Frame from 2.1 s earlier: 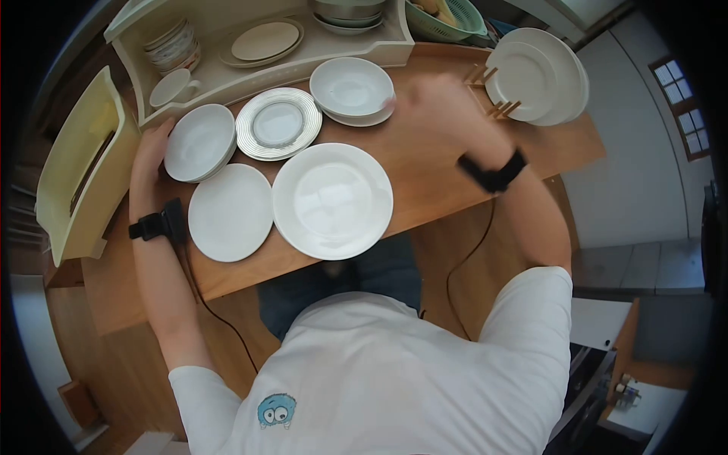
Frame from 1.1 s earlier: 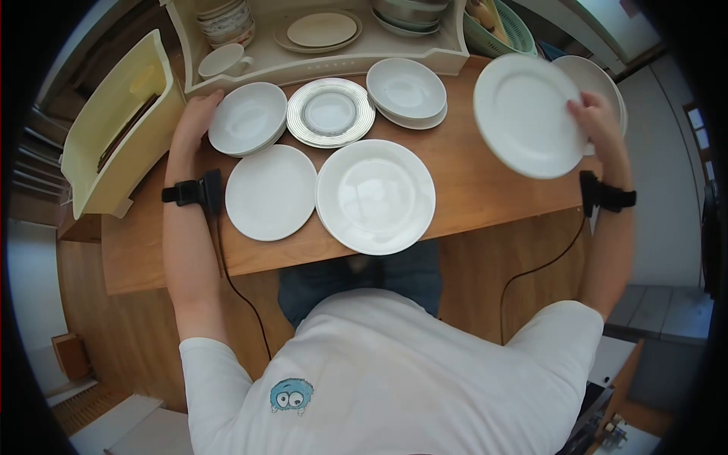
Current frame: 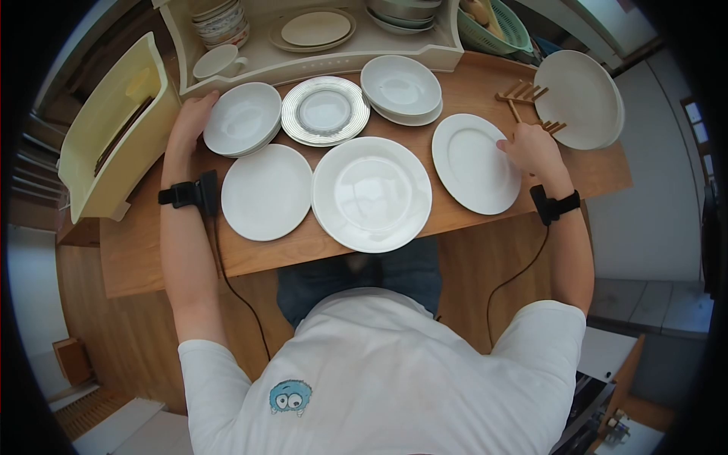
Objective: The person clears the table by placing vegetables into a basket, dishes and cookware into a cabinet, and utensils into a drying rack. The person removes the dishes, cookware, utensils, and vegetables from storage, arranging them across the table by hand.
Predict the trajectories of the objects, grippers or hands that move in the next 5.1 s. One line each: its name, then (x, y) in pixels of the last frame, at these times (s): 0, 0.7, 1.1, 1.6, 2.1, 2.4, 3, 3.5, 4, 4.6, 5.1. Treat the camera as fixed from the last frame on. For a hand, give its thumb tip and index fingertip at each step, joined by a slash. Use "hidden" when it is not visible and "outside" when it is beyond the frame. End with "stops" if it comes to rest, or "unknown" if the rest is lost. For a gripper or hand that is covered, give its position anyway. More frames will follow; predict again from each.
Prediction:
wide-rimmed white plate: (475, 164) (470, 205) stops
white rimmed plate: (372, 195) (372, 194) (408, 180) (482, 158) (478, 160) (470, 138) (470, 138) (470, 138) hidden hidden hidden
plain glossy white plate: hidden hidden (368, 193) (368, 193) (368, 193) (368, 193) (425, 184) (487, 162) (478, 158) stops
left hand: (216, 91)/(221, 109) (217, 90)/(222, 109) (215, 89)/(221, 107) (215, 89)/(218, 109) (215, 90)/(219, 109) (215, 89)/(221, 109) (215, 90)/(220, 110) (219, 92)/(222, 107) (265, 41)/(251, 51) outside outside
right hand: (504, 145)/(519, 151) (417, 183)/(426, 189) (455, 161)/(452, 169) (519, 157)/(516, 165) (510, 166)/(520, 172) (442, 168)/(452, 176) (468, 167)/(466, 168) (523, 161)/(520, 164) (512, 153)/(517, 160) (529, 136)/(527, 167) (526, 137)/(528, 165)

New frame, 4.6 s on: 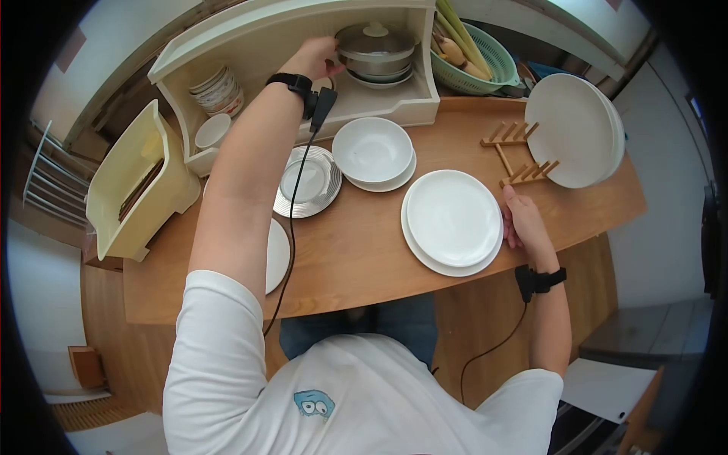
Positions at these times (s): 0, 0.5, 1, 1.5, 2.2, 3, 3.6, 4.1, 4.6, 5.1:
steel steamer pot: (377, 59) (374, 60) (326, 94) (334, 259) (351, 260) (355, 243) stops
glass pot lid: (375, 39) (372, 41) (326, 68) (335, 248) (342, 262) (472, 161) (458, 158) stops
teal peeler: hidden hidden hidden hidden hidden hidden hidden (146, 179) (153, 174) (158, 170)
left hand: (338, 41)/(339, 44) (332, 39)/(334, 43) (263, 69)/(270, 79) (261, 241)/(271, 251) (290, 259)/(296, 270) (276, 258)/(293, 260) (271, 272)/(283, 272) (131, 166)/(132, 171) (171, 166)/(171, 168) (180, 164)/(180, 165)
right hand: (510, 185)/(509, 218) (507, 186)/(511, 216) (505, 186)/(509, 215) (501, 186)/(501, 216) (343, 271)/(364, 253) (476, 144)/(491, 147) (469, 151)/(482, 152) (528, 182)/(529, 197) (519, 198)/(515, 210) (515, 198)/(512, 209)

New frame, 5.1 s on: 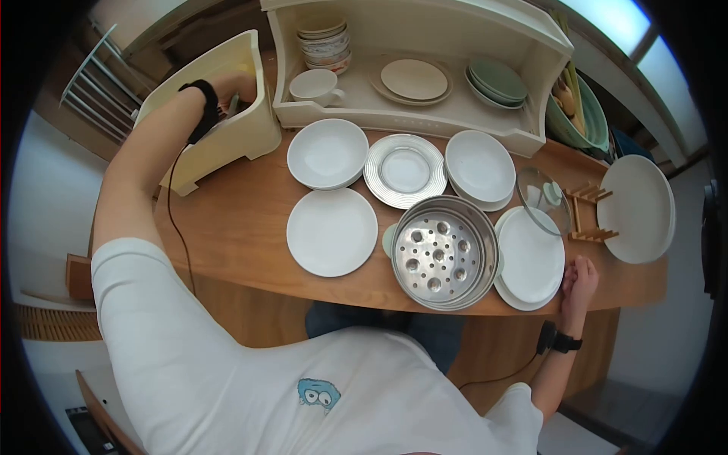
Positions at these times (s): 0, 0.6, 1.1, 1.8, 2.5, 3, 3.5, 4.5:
metal garlic press: hidden (388, 161) (418, 176) (413, 171) stops
teal peeler: (233, 106) (340, 168) (374, 176) (321, 177) (346, 146) stops
bunch of chopsticks: (208, 121) (208, 121) (208, 121) (208, 121) (211, 119) (215, 125) (214, 121) (371, 174)
left hand: (263, 108)/(260, 108) (403, 157)/(398, 152) (414, 165)/(412, 167) (368, 146)/(378, 134) (193, 142)/(200, 108) (207, 140)/(208, 119) (212, 133)/(215, 119) (395, 173)/(377, 157)

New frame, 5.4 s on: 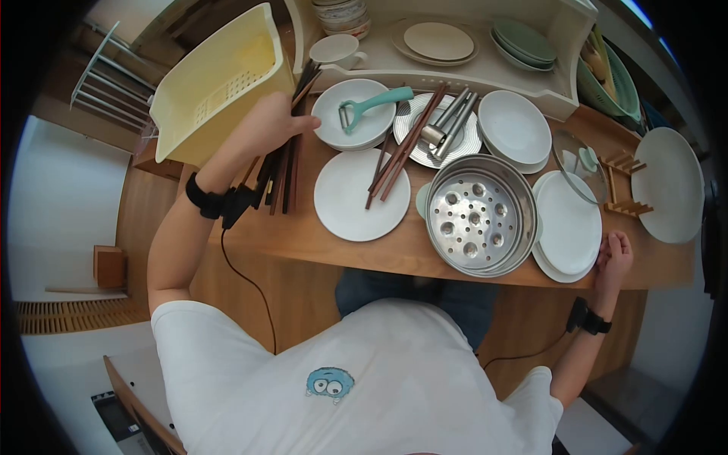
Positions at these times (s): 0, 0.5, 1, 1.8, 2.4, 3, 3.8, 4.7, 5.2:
bunch of chopsticks: (284, 139) (276, 150) (555, 167) (574, 204) (566, 205) (534, 195) stops
small cream plate: (438, 41) (438, 41) (438, 41) (438, 41) (438, 41) (438, 41) (418, 32) (503, 123) (496, 128)
large beige plate: (428, 61) (428, 61) (428, 61) (428, 61) (428, 61) (428, 61) (428, 61) (428, 61) (416, 39)
left hand: (309, 123)/(289, 125) (299, 133)/(284, 145) (583, 105)/(566, 121) (511, 110)/(516, 95) (266, 77)/(275, 62) (279, 103)/(274, 94) stops
right hand: (613, 232)/(610, 234) (612, 232)/(610, 234) (653, 219)/(642, 220) (590, 235)/(595, 219) (581, 237)/(595, 205) (530, 55)/(535, 50) (433, 47)/(441, 46) (528, 167)/(531, 167) (444, 57)/(455, 56)

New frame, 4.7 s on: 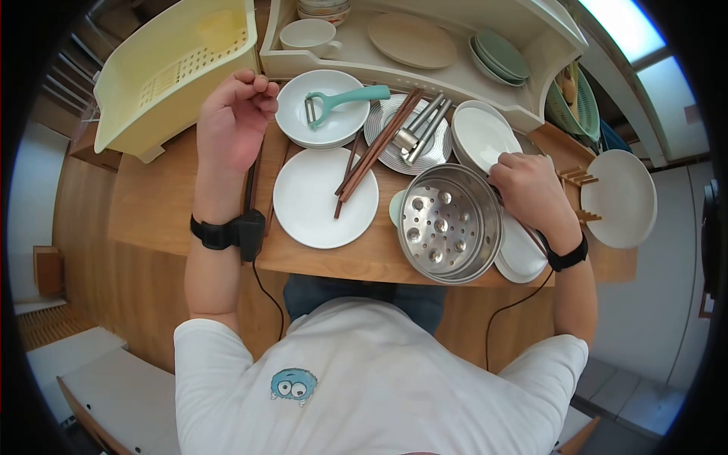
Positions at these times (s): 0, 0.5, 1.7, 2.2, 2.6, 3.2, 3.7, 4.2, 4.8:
large beige plate: (412, 41) (403, 37) (299, 187) (295, 194) (299, 194) (196, 178) (225, 190) stops
stack of patterned white bowls: (323, 5) (323, 5) (323, 5) (323, 5) (323, 5) (323, 5) (323, 5) outside outside
left hand: (247, 86)/(247, 77) (244, 88)/(246, 78) (223, 83)/(227, 74) (196, 85)/(202, 75) (251, 160)/(243, 156) (150, 194)/(154, 201) (149, 181)/(151, 184) unknown
right hand: (501, 181)/(505, 182) (426, 60)/(436, 61) (371, 234)/(377, 229) (362, 195)/(371, 186) (383, 72)/(395, 73) (395, 77)/(407, 78) (384, 29)/(391, 12) outside outside

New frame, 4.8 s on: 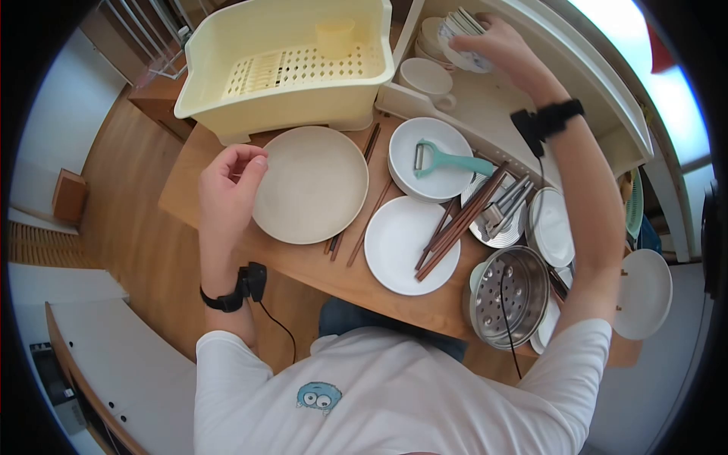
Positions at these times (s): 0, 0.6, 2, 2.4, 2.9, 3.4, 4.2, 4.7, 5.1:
stack of patterned white bowls: (464, 43) (298, 194) (301, 164) stops
small cream bowl: (470, 25) (296, 172) (403, 119) (446, 166) (436, 156) (445, 158) stops
white bowl: (436, 34) (436, 34) (436, 34) (436, 34) (436, 34) (441, 36) (449, 29) (430, 188) (402, 239)
left hand: (261, 158)/(265, 154) (254, 186)/(257, 171) (259, 168)/(265, 159) (270, 164)/(268, 163) (271, 166)/(267, 165) (263, 165)/(258, 159) (259, 156)/(258, 154) (265, 158)/(261, 152) (267, 161)/(263, 153)
right hand: (453, 43)/(464, 30) (315, 212)/(303, 139) (420, 152)/(405, 80) (459, 196)/(455, 144) (432, 186)/(450, 132) (421, 36)/(449, 26) (437, 37)/(462, 26) (452, 227)/(428, 132) (422, 262)/(400, 201)

